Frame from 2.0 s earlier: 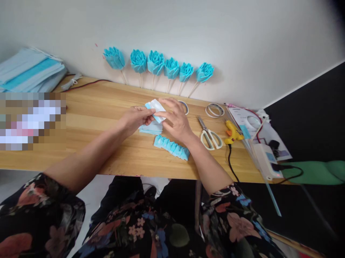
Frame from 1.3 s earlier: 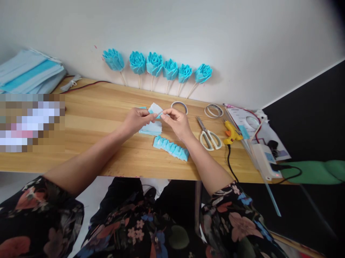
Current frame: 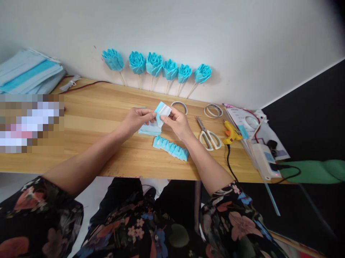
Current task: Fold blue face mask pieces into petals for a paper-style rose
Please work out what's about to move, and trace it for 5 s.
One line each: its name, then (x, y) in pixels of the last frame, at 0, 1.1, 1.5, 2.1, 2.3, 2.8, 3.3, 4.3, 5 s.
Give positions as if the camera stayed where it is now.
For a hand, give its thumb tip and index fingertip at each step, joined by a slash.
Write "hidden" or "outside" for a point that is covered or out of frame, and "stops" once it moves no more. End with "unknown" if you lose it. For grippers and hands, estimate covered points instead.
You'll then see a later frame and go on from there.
blue and white face mask piece: (162, 113) (160, 121) (159, 118) (160, 118) (161, 118) (161, 116) (162, 120) (161, 115) (157, 109)
left hand: (158, 115)/(155, 122) (159, 116)/(154, 123) (157, 115)/(153, 122) (158, 116)/(153, 122) (158, 115)/(153, 122) (158, 115)/(155, 121) (159, 118)/(157, 123) (158, 116)/(155, 121) (155, 111)/(152, 115)
right hand: (159, 116)/(159, 112) (163, 118)/(159, 117) (167, 110)/(160, 111) (160, 116)/(162, 122) (159, 117)/(163, 121) (161, 115)/(164, 119) (163, 112)/(163, 117) (163, 113)/(163, 116) (158, 116)/(162, 115)

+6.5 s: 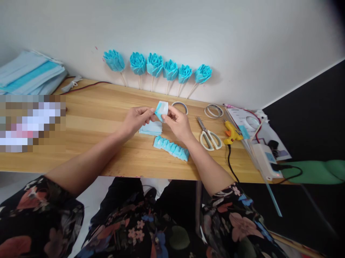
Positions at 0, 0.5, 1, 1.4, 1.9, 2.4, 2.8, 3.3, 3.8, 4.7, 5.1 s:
blue and white face mask piece: (162, 110) (163, 118) (164, 122) (159, 122) (159, 121) (159, 122) (164, 122) (156, 110) (157, 109) stops
left hand: (157, 110)/(154, 120) (160, 118)/(156, 124) (162, 121)/(158, 126) (158, 118)/(155, 123) (160, 116)/(155, 121) (162, 115)/(154, 122) (162, 121)/(158, 123) (157, 109)/(153, 114) (157, 114)/(153, 119) stops
right hand: (162, 116)/(160, 110) (162, 114)/(160, 109) (162, 114)/(163, 115) (164, 118)/(160, 117) (167, 113)/(160, 112) (161, 115)/(161, 118) (164, 112)/(163, 112) (163, 118)/(156, 105) (160, 117)/(160, 118) (162, 115)/(160, 106) (160, 116)/(158, 108)

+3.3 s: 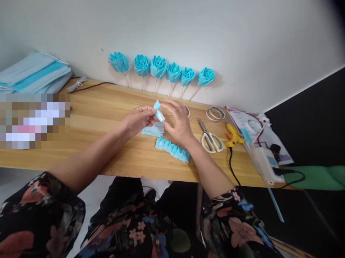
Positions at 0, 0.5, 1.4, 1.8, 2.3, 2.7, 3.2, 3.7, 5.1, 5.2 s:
blue and white face mask piece: (158, 111) (160, 110) (163, 111) (162, 112) (165, 115) (165, 114) (163, 114) stops
left hand: (160, 111)/(156, 115) (160, 115)/(155, 120) (161, 117)/(157, 122) (160, 117)/(155, 124) (160, 116)/(155, 123) (161, 118)/(157, 122) (162, 115)/(156, 122) (160, 112)/(155, 119) (164, 118)/(158, 124) (163, 116)/(157, 123)
right hand: (166, 120)/(159, 106) (162, 118)/(162, 119) (165, 116)/(163, 107) (163, 118)/(160, 109) (164, 114)/(166, 118) (166, 113)/(167, 117) (162, 117)/(163, 115) (167, 112)/(163, 112) (163, 116)/(167, 122) (165, 115)/(166, 119)

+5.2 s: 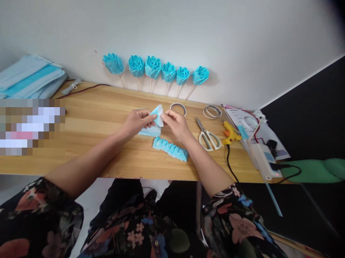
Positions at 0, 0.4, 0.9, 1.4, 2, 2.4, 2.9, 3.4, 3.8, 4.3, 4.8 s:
left hand: (159, 116)/(153, 123) (156, 112)/(150, 119) (158, 115)/(151, 122) (159, 118)/(152, 124) (160, 120)/(153, 125) (160, 124)/(153, 126) (160, 120)/(153, 124) (160, 120)/(153, 123) (158, 119)/(152, 123) (159, 119)/(154, 122) (154, 113)/(149, 117)
right hand: (161, 114)/(162, 119) (163, 118)/(156, 111) (157, 119)/(158, 120) (158, 118)/(158, 107) (158, 117)/(157, 116) (158, 118)/(159, 119) (161, 118)/(154, 119) (163, 114)/(156, 109) (160, 113)/(162, 122) (160, 117)/(162, 121) (194, 96)/(194, 102)

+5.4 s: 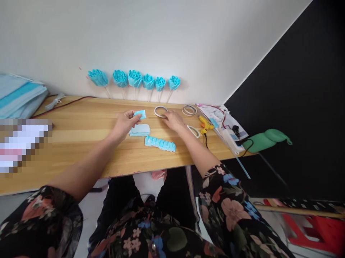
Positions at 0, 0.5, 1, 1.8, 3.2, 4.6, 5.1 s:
blue and white face mask piece: (140, 115) (149, 123) (152, 124) (155, 133) (152, 125) (153, 129) (156, 132)
white tape roll: (161, 112) (164, 106) (146, 113) (148, 119) (149, 117) (150, 120) (153, 121)
white-handled scissors: (191, 129) (191, 129) (191, 129) (191, 129) (178, 129) (173, 125) (174, 128)
left hand: (142, 116)/(139, 119) (152, 123)/(146, 126) (154, 124)/(150, 127) (153, 132)/(154, 134) (152, 126)/(150, 129) (154, 129)/(152, 132) (157, 132)/(157, 134)
right hand: (164, 119)/(162, 117) (173, 109)/(172, 112) (166, 118)/(167, 115) (163, 122)/(160, 124) (173, 136)/(172, 122) (168, 133)/(168, 119) (168, 134)/(168, 123)

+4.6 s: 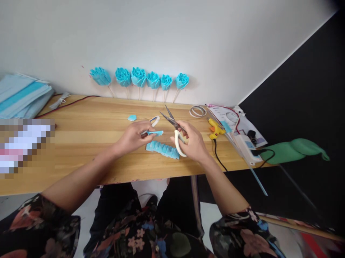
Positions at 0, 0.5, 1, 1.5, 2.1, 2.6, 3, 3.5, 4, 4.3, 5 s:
blue and white face mask piece: (155, 133) (158, 138) (159, 139) (158, 137) (155, 132) (153, 136) (146, 119) (147, 120) (148, 122) (149, 123) (150, 128)
white tape roll: (153, 123) (155, 125) (156, 125) (156, 125) (152, 121) (160, 129) (178, 112) (178, 118) stops
white-handled scissors: (177, 130) (179, 133) (176, 134) (175, 135) (188, 135) (190, 139) stops
left hand: (156, 134)/(153, 137) (159, 139)/(159, 141) (159, 139)/(158, 141) (158, 138)/(159, 140) (155, 133)/(153, 137) (157, 137)/(150, 139) (148, 119)/(144, 122) (148, 120)/(144, 125) (149, 122)/(143, 127) (152, 124)/(146, 129) (154, 127)/(148, 131)
right hand: (171, 139)/(173, 123) (172, 139)/(172, 127) (170, 141)/(171, 128) (170, 139)/(170, 127) (191, 139)/(189, 132) (171, 124)/(161, 123) (180, 112)/(177, 114) (182, 131)/(180, 131) (184, 127)/(182, 128) (182, 120)/(179, 120) (158, 125)/(153, 125)

